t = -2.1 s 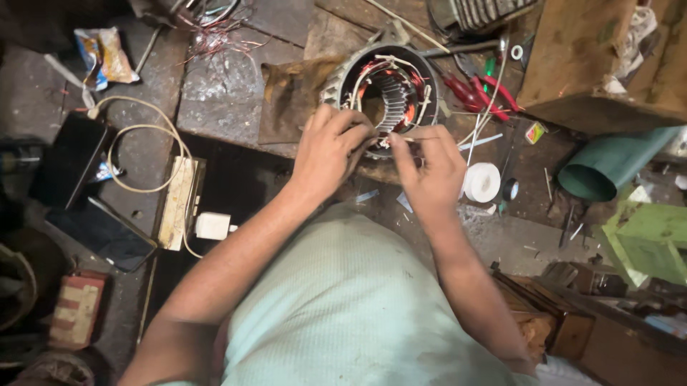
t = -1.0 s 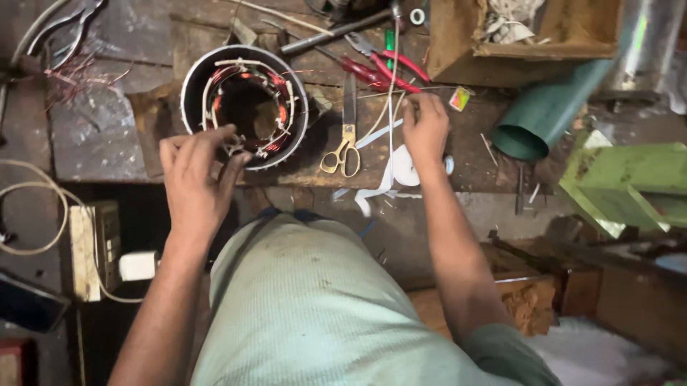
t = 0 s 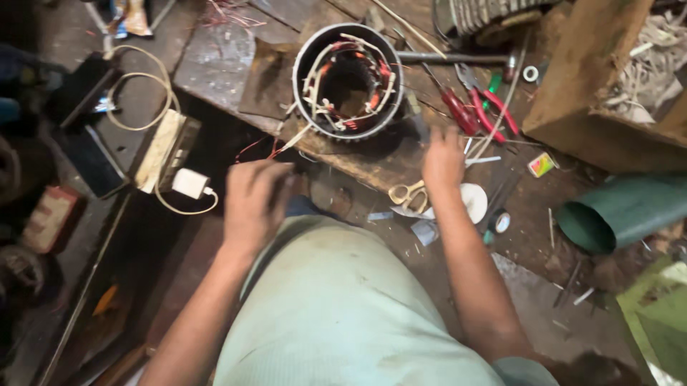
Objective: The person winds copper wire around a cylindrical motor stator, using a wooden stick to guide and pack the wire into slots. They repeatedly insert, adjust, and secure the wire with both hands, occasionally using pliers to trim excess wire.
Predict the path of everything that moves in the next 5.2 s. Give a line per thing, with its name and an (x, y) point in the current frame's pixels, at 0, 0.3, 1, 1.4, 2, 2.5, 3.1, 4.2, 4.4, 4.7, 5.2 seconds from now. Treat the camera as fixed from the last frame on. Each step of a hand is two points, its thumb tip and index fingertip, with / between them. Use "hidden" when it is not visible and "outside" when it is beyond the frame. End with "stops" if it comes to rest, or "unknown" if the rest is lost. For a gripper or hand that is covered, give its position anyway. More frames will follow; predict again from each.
dark flat scraping blade: (419, 124) (442, 117) (333, 157) (300, 166) (313, 163) (340, 139) (321, 145) (309, 169) (315, 162) (333, 132) (319, 146)
thin copper lead wire: hidden hidden (303, 145) (301, 143) (304, 135) (304, 130) (313, 133) (303, 150) (316, 135) (311, 133) (307, 140)
left hand: (292, 180)/(286, 164) (332, 113)/(326, 93) (274, 157)/(290, 157) (278, 153)/(293, 152) (269, 148)/(283, 143) (301, 148)/(308, 146) (283, 190)/(288, 166) (287, 193)/(283, 178) (294, 187)/(292, 180) (296, 170)/(294, 163) (286, 189)/(283, 179)
right hand: (425, 134)/(432, 113) (437, 129)/(450, 114) (352, 179)/(360, 168) (313, 178)/(308, 158) (333, 175)/(333, 160) (350, 160)/(352, 148) (328, 166)/(328, 155) (317, 176)/(317, 165) (323, 169)/(325, 158) (338, 155)/(339, 138) (324, 164)/(327, 155)

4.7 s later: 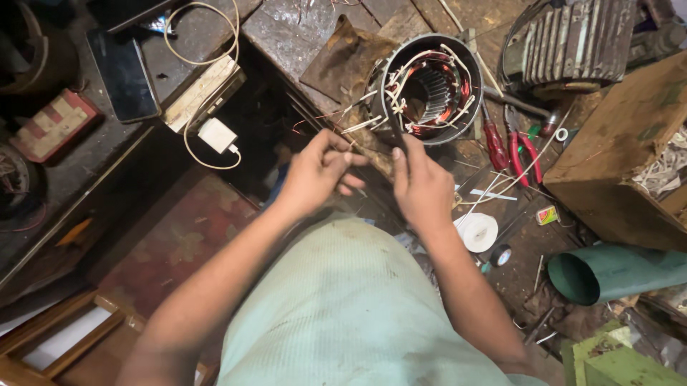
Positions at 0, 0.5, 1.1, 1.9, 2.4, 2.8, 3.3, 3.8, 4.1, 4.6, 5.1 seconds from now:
dark flat scraping blade: (396, 133) (374, 142) (366, 153) (400, 126) (377, 136) (355, 158) (361, 152) (356, 156) (360, 154) (353, 156) (361, 149)
thin copper lead wire: (375, 128) (372, 133) (362, 136) (369, 125) (367, 137) (372, 134) (366, 137) (372, 133) (368, 137) stops
left hand: (348, 159)/(348, 151) (333, 173)/(337, 163) (341, 172)/(337, 145) (351, 153)/(348, 146) (333, 179)/(341, 157) (341, 167)/(341, 159) (333, 175)/(341, 151) (339, 165)/(338, 158) (341, 178)/(345, 149) (336, 168)/(338, 155) (326, 167)/(338, 152)
right hand: (394, 156)/(399, 141) (373, 160)/(379, 153) (372, 166)/(379, 160) (397, 150)/(403, 135) (375, 157)/(381, 151) (356, 171)/(361, 162) (367, 164)/(371, 156) (356, 170)/(362, 164) (367, 163)/(372, 154) (352, 168)/(362, 165) (366, 160)/(374, 159)

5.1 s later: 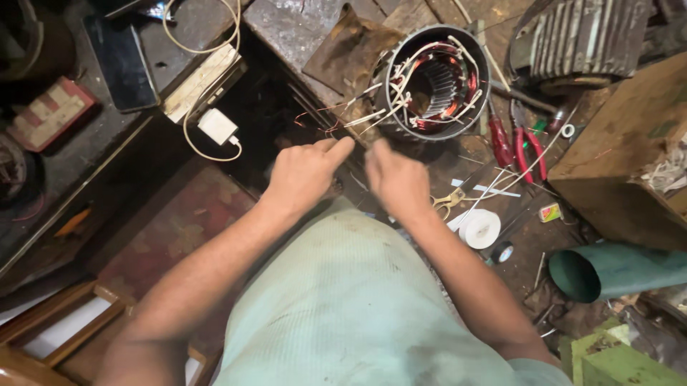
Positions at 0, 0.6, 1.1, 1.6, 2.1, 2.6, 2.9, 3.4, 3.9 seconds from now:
dark flat scraping blade: (365, 144) (358, 151) (356, 149) (360, 151) (419, 175) (452, 188) (414, 169) (400, 173) (403, 176)
thin copper lead wire: (368, 129) (367, 131) (363, 132) (358, 134) (360, 124) (349, 124) stops
thin copper lead wire: hidden hidden hidden hidden hidden (447, 128) (429, 141) (415, 148) (422, 142)
left hand: (329, 161)/(341, 147) (348, 167)/(344, 139) (334, 169)/(336, 155) (335, 159)/(339, 144) (355, 147)/(350, 116) (447, 170)/(464, 163) (407, 182)/(419, 174) (395, 179)/(403, 174) (402, 175)/(400, 163)
right hand: (369, 155)/(378, 154) (364, 159)/(375, 158) (358, 159)/(367, 157) (362, 160)/(373, 161) (424, 170)/(425, 172) (444, 189)/(445, 188) (422, 181)/(426, 171) (412, 183)/(414, 175) (413, 188)/(411, 179)

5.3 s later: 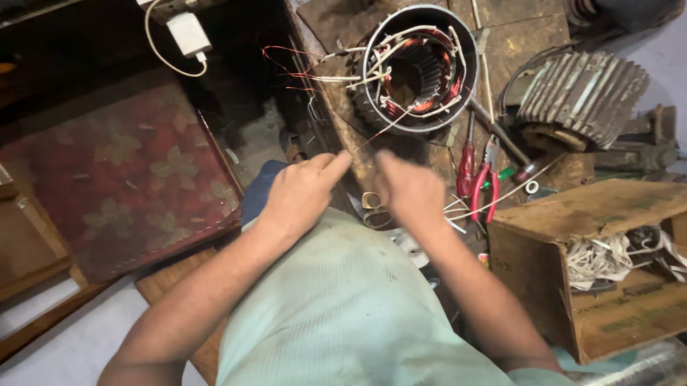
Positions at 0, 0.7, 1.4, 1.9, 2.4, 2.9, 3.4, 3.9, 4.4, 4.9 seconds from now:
dark flat scraping blade: (375, 154) (356, 166) (365, 157) (385, 138) (396, 136) (384, 139) (388, 132) (392, 138) (384, 136) (379, 150)
left hand: (330, 182)/(349, 155) (345, 168)/(346, 160) (340, 172)/(344, 158) (340, 171)/(349, 159) (350, 160)/(348, 152) (345, 171)/(347, 162) (337, 171)/(352, 153) (362, 164)/(367, 158) (340, 176)/(349, 162) (334, 173)/(353, 156)
right hand: (379, 176)/(385, 168) (362, 176)/(367, 168) (371, 171)/(377, 164) (383, 156)/(390, 155) (389, 153)/(394, 144) (377, 150)/(386, 155) (379, 149)/(390, 153) (386, 151)/(396, 155) (377, 153)/(387, 154) (373, 170)/(381, 163)

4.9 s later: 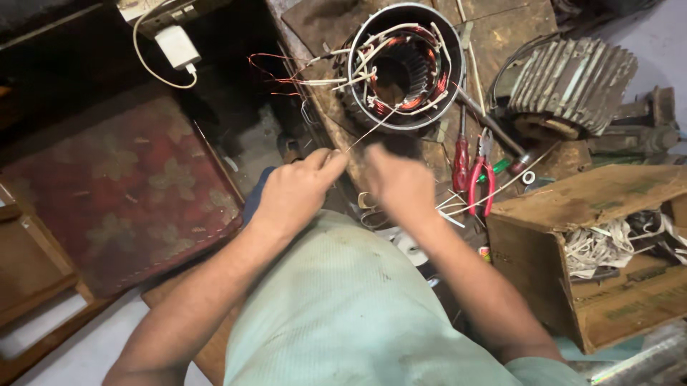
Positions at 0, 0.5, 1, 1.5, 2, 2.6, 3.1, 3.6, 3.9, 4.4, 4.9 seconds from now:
dark flat scraping blade: (367, 150) (357, 159) (350, 161) (355, 159) (346, 154) (347, 170) (429, 166) (459, 124) stops
thin copper lead wire: (306, 92) (306, 92) (306, 92) (306, 92) (306, 92) (306, 92) (349, 76) (384, 90) (370, 126) (364, 122) (377, 116)
thin copper lead wire: (368, 132) (377, 129) (368, 135) (368, 135) (373, 132) (363, 142) (378, 128) (355, 136) (387, 123) (378, 122) (367, 118)
left hand: (325, 175)/(343, 158) (347, 163)/(341, 161) (328, 182)/(335, 168) (327, 167)/(337, 149) (341, 172)/(339, 166) (320, 182)/(322, 171) (314, 113)/(325, 86) (370, 125)/(381, 109) (361, 126)/(377, 116) (367, 131)/(392, 133) (366, 138)/(380, 139)
right hand: (365, 171)/(373, 163) (359, 166)/(366, 161) (357, 171)/(365, 166) (359, 168)/(371, 166) (350, 172)/(362, 170) (353, 192)/(361, 188) (416, 177)/(420, 173) (353, 166)/(346, 161) (344, 158)/(344, 153) (334, 144)/(329, 144) (355, 155)/(375, 147)

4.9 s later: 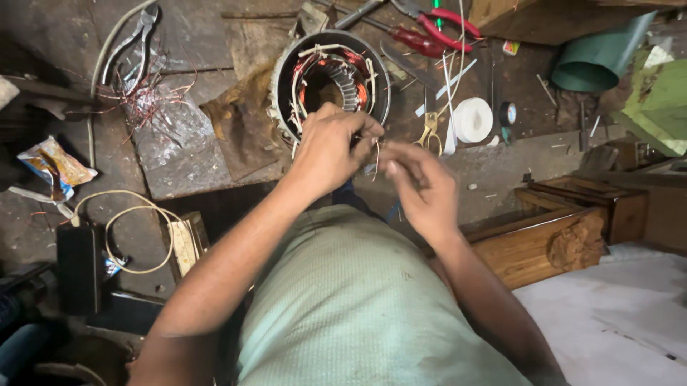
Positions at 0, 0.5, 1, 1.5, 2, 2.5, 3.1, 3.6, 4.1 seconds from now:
thin copper lead wire: (378, 157) (376, 153) (378, 152) (378, 156) (380, 153) (381, 149) (386, 150) (387, 150) (386, 144)
right hand: (390, 166)/(390, 145) (380, 152)/(383, 144) (389, 165)/(391, 150) (381, 147)/(382, 141) (384, 144)/(380, 147) (387, 145)/(385, 143) (389, 159)/(379, 169) (397, 155)/(392, 158) (399, 150)/(404, 150)

